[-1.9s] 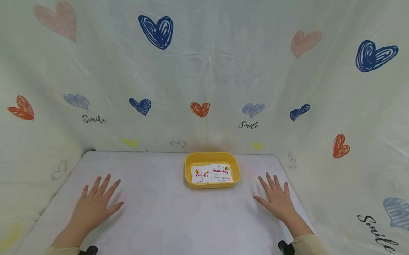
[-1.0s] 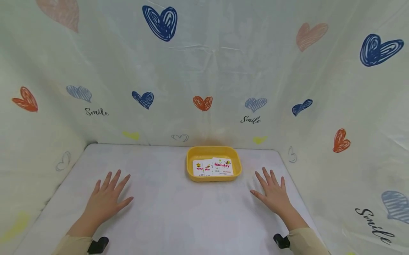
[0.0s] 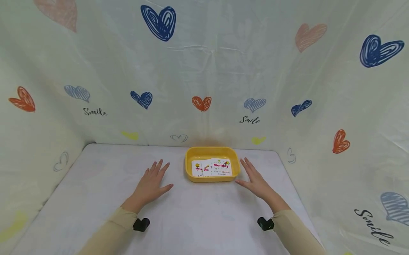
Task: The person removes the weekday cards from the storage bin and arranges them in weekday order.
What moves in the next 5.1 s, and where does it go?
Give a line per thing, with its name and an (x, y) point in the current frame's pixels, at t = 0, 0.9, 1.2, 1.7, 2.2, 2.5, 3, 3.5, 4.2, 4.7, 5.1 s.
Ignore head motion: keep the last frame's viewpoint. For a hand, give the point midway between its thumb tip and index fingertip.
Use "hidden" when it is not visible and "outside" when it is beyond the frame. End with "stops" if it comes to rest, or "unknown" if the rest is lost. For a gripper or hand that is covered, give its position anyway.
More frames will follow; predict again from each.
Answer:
white Monday card: (221, 167) (221, 167) (221, 167) (221, 167) (219, 165) (215, 164) (214, 164) (213, 167) (212, 165) (213, 164) (217, 160)
left hand: (167, 176) (189, 171) stops
right hand: (236, 171) (219, 165) (218, 165) (216, 166) (216, 166) (215, 165) (215, 166) (214, 169) (213, 165) (216, 160) (221, 157)

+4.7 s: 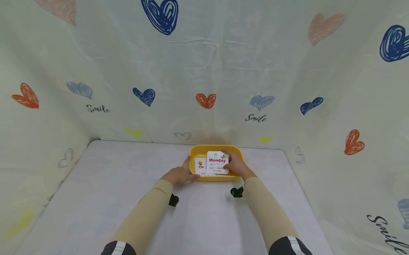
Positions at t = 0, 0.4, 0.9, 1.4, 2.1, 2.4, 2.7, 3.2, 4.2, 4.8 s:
white Monday card: (217, 163) (222, 160) (221, 162) (219, 173) (211, 191) (219, 194) (231, 194) (244, 192) (258, 181) (256, 175)
right hand: (220, 159) (226, 156) (228, 157) (226, 169) (220, 187) (228, 191) (240, 191) (254, 191) (267, 183) (263, 179)

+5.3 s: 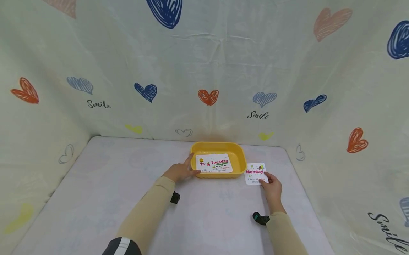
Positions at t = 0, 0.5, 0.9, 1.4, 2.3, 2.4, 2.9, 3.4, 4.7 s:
white Monday card: (256, 174) (257, 169) (257, 164) stops
right hand: (263, 177) (263, 173) (264, 169) (263, 165) (264, 164) (264, 164) (261, 160) (243, 154) (221, 162)

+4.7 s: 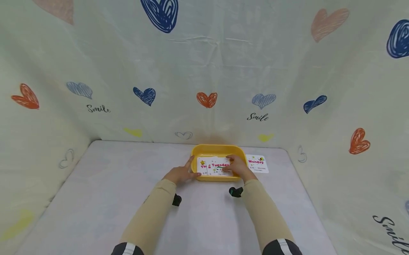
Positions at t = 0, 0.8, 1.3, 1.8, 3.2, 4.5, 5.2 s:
white Tuesday card: (221, 166) (220, 167) (219, 166) (220, 165) (222, 164) (257, 157) (272, 164)
right hand: (222, 165) (223, 166) (222, 164) (222, 163) (227, 159) (264, 162) (278, 170)

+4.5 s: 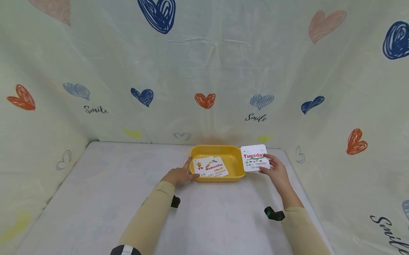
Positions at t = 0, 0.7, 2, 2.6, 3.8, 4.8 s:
white Tuesday card: (255, 158) (270, 165) (281, 165) (280, 165) stops
right hand: (262, 162) (276, 170) (290, 172) (286, 173) stops

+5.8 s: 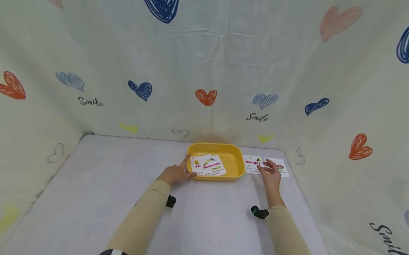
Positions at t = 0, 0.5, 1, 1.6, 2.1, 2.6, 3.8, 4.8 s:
white Wednesday card: (213, 166) (213, 166) (213, 166) (213, 166) (212, 166) (209, 166) (201, 166) (201, 166)
right hand: (262, 163) (244, 160) (227, 159) (220, 165) (216, 166) (214, 168) (209, 165) (206, 167)

